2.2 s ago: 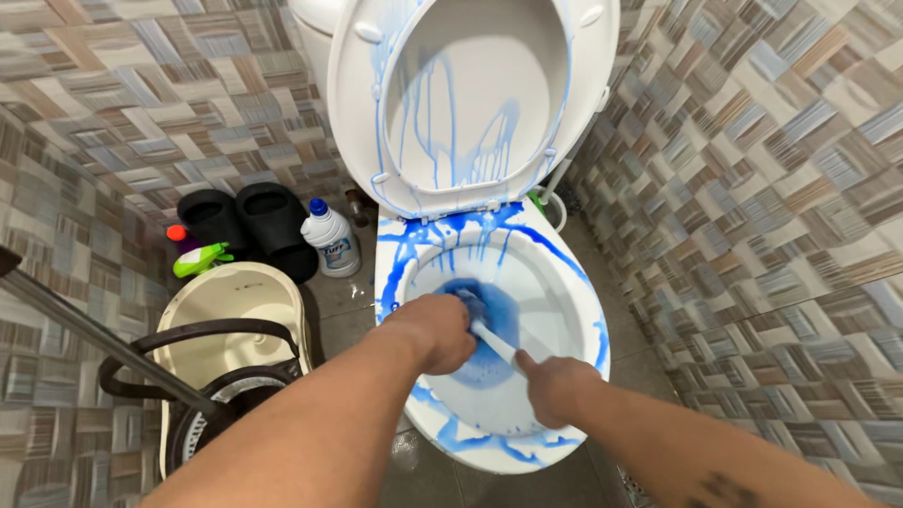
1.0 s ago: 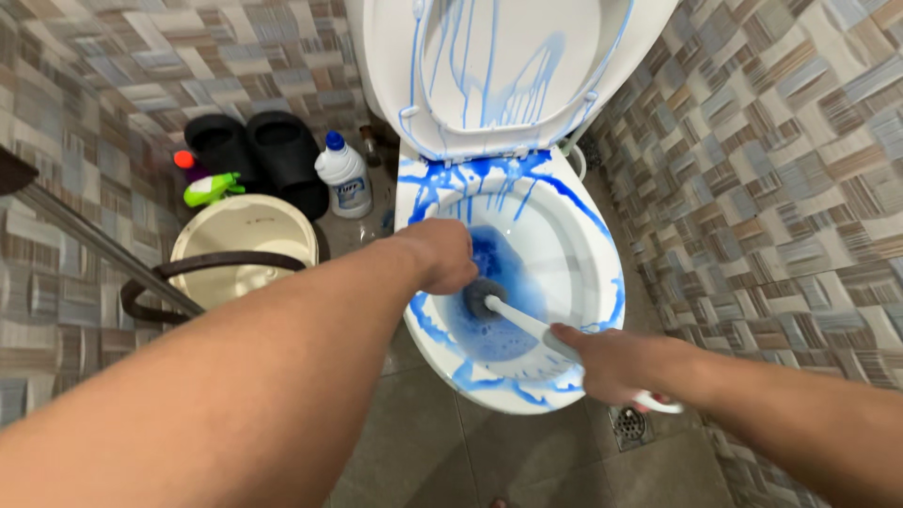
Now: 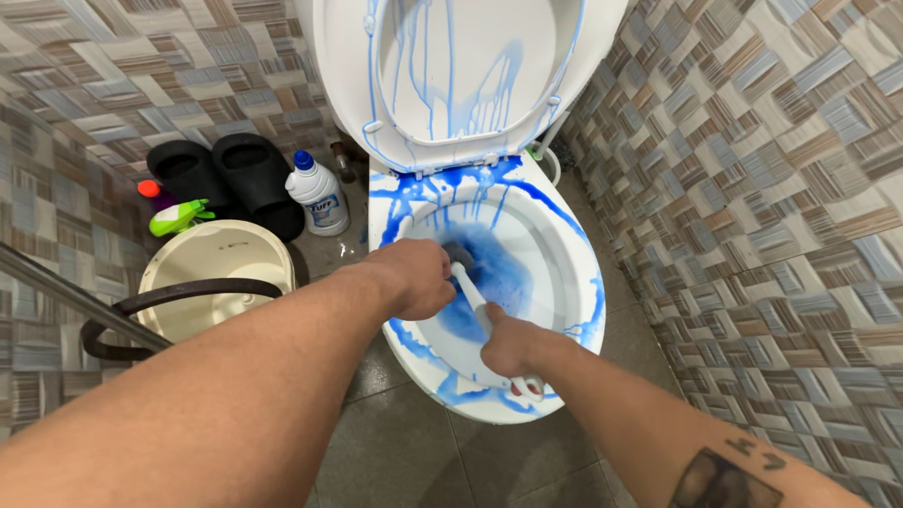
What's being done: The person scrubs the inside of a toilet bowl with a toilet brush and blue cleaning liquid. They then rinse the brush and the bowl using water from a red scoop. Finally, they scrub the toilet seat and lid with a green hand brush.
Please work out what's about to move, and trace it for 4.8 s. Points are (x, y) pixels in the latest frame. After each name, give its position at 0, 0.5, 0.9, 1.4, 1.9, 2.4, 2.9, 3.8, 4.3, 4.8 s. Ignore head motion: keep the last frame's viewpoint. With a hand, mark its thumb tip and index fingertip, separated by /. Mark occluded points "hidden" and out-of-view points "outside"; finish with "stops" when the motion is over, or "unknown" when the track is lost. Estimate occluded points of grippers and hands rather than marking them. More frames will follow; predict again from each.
white toilet brush with grey head: (483, 310) (483, 362) (496, 380) (543, 404) (498, 320) (514, 318) (516, 309) (558, 235) (573, 245) (546, 219)
left hand: (443, 295)/(441, 286) (441, 292)/(434, 283) (439, 284)/(435, 269) (447, 284)/(445, 264) (453, 292)/(448, 278) (448, 298)/(447, 276) (443, 294)/(443, 280) (439, 291)/(441, 277) (433, 285)/(437, 261) (433, 285)/(435, 267)
right hand: (502, 361)/(496, 299) (517, 432)/(493, 346) (548, 446)/(500, 355) (626, 463)/(545, 389) (539, 355)/(485, 302) (591, 353)/(534, 308) (588, 305)/(579, 295) (583, 262)/(599, 249) (631, 246)/(573, 244) (589, 227)/(560, 197)

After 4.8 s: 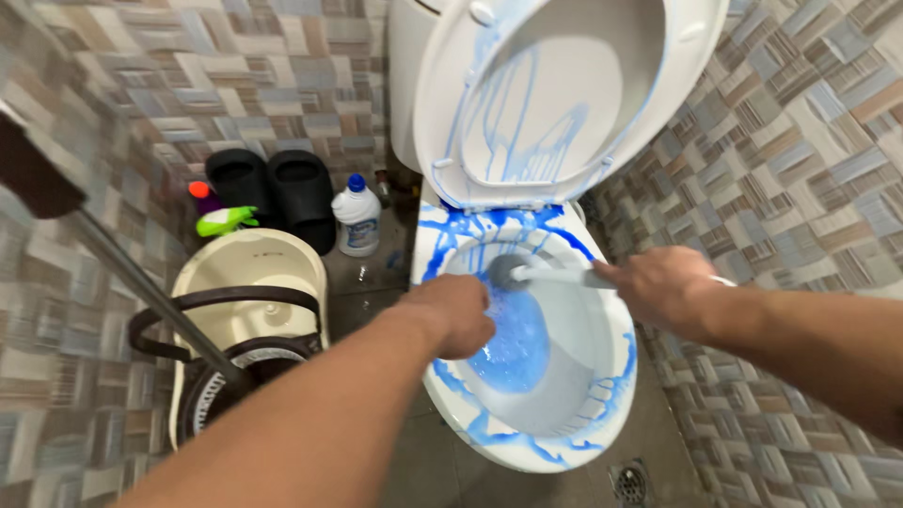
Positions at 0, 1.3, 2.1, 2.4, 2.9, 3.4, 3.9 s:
white toilet brush with grey head: (586, 278) (567, 309) (556, 291) (542, 312) (533, 339) (537, 355) (551, 365)
left hand: (481, 327)/(480, 309) (473, 312)/(469, 292) (518, 319)/(513, 300) (515, 311)/(509, 297) (488, 302)/(481, 285) (492, 304)/(482, 290) (485, 307)/(477, 285)
right hand: (628, 291)/(600, 259) (591, 330)/(585, 307) (555, 302)/(560, 313) (536, 339)/(534, 342) (569, 383)/(542, 340) (587, 406)/(551, 353) (602, 412)/(565, 353)

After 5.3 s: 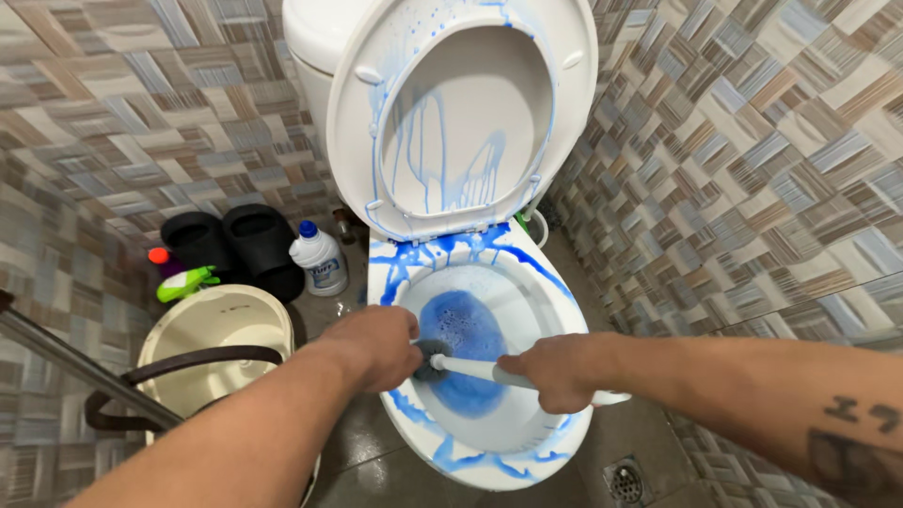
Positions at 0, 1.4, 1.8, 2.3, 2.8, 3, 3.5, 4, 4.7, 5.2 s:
white toilet brush with grey head: (497, 373) (571, 333) (586, 395) (570, 427) (495, 417) (470, 355) (484, 356) (472, 358) (480, 391) (479, 398)
left hand: (408, 358)/(407, 337) (411, 348)/(413, 330) (392, 354)/(393, 331) (399, 348)/(402, 325) (404, 341)/(405, 321) (403, 337)/(405, 323) (410, 342)/(409, 320) (461, 333)/(450, 336) (465, 340)/(450, 347) (463, 352)/(449, 357)
right hand: (561, 406)/(506, 368) (611, 332)/(588, 320) (661, 417)/(636, 403) (610, 446)/(578, 432) (523, 464)/(506, 414) (484, 399)/(484, 365) (495, 385)/(496, 361) (466, 383)/(469, 353) (492, 437)/(495, 380) (494, 450)/(498, 393)

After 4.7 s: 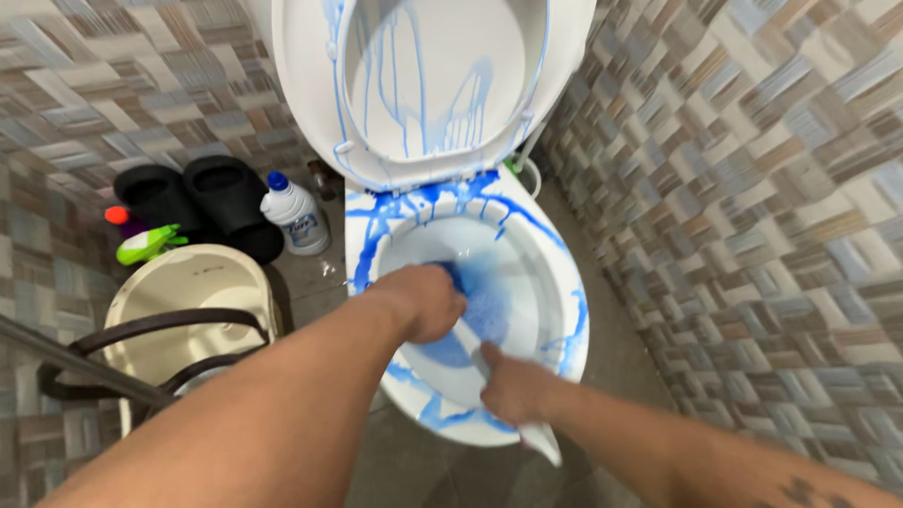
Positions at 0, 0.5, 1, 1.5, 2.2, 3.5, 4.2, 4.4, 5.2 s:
white toilet brush with grey head: (478, 356) (477, 362) (477, 365) (515, 419) (524, 355) (503, 301) (514, 276) (498, 292) (465, 290)
left hand: (461, 304)/(445, 312) (458, 316)/(444, 322) (466, 326)/(447, 325) (462, 330)/(444, 335) (462, 349)/(445, 346) (445, 337)/(429, 340) (436, 317)/(420, 323) (426, 323)/(407, 329) (467, 298)/(455, 312)
right hand: (491, 402)/(493, 344) (494, 414)/(497, 356) (490, 387)/(475, 351) (559, 470)/(528, 399) (568, 397)/(528, 339) (569, 328)/(507, 289) (567, 286)/(517, 263) (539, 307)/(498, 279) (459, 290)/(462, 299)

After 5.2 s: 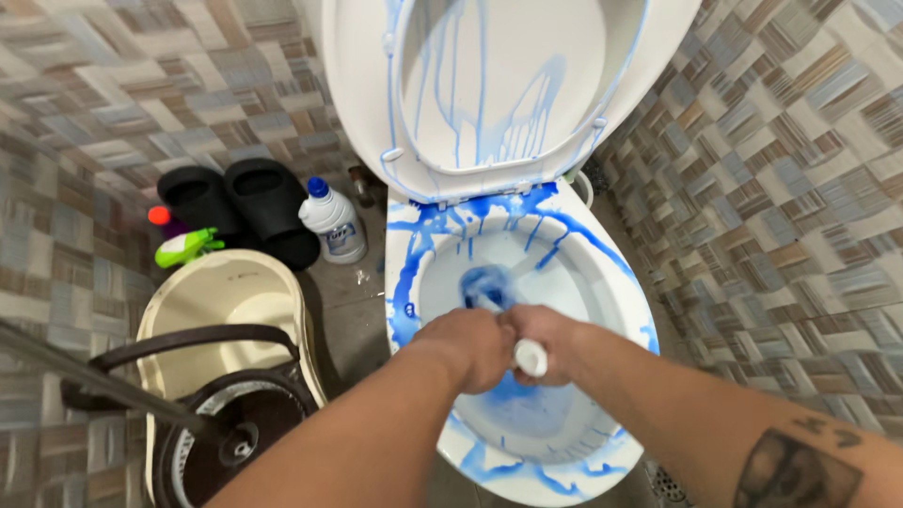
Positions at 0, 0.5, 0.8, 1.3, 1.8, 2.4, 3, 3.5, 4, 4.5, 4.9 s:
white toilet brush with grey head: (501, 316) (503, 357) (489, 398) (507, 394) (511, 384) (516, 369) (496, 330) (514, 361) (513, 335) (512, 308) (513, 293)
left hand: (507, 331)/(491, 342) (488, 331)/(474, 341) (489, 321)/(469, 342) (487, 315)/(466, 330) (481, 318)/(461, 334) (608, 419)/(581, 437) (566, 383)/(555, 388) (606, 453)/(604, 434) (524, 316)/(516, 306) (520, 267)/(506, 250) (542, 237)/(527, 219)
right hand: (494, 316)/(497, 326) (486, 375)/(489, 381) (484, 448)/(497, 426) (511, 453)/(521, 408) (507, 420)/(522, 399) (534, 364)/(526, 399) (492, 331)/(481, 358) (520, 380)/(508, 404) (514, 275)/(486, 285) (474, 281)/(472, 281) (480, 254)/(486, 252)

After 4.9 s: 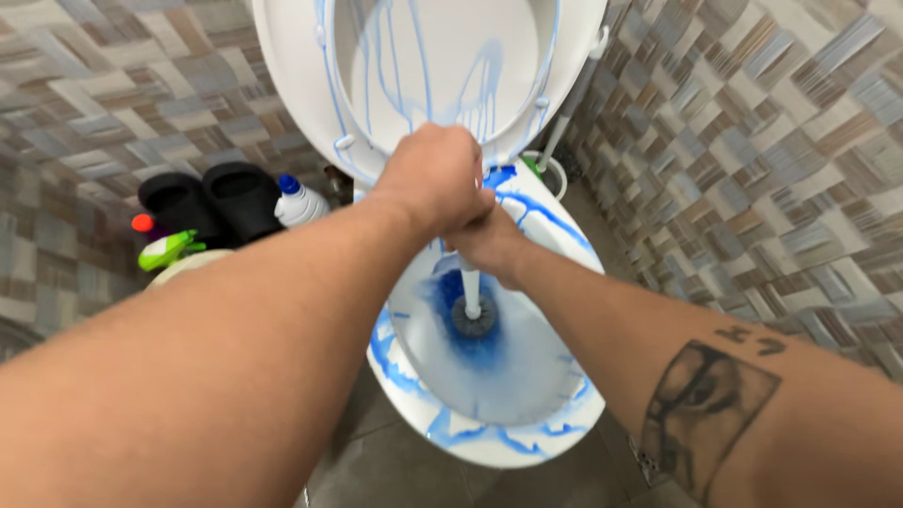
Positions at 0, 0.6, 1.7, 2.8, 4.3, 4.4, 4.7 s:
white toilet brush with grey head: (468, 265) (479, 302) hidden (470, 268) (522, 242) (516, 242) (498, 248)
left hand: (483, 205)/(468, 189) (515, 254)/(507, 239) (503, 233)/(503, 221) (510, 218)/(498, 194) (572, 175)/(550, 161) (561, 180)/(544, 170) (542, 195)/(535, 176)
right hand: (435, 231)/(444, 230) (464, 269)/(478, 249) (456, 253)/(470, 225) (453, 243)/(459, 234) (500, 209)/(514, 217) (497, 212)/(506, 215) (487, 223)/(487, 201)

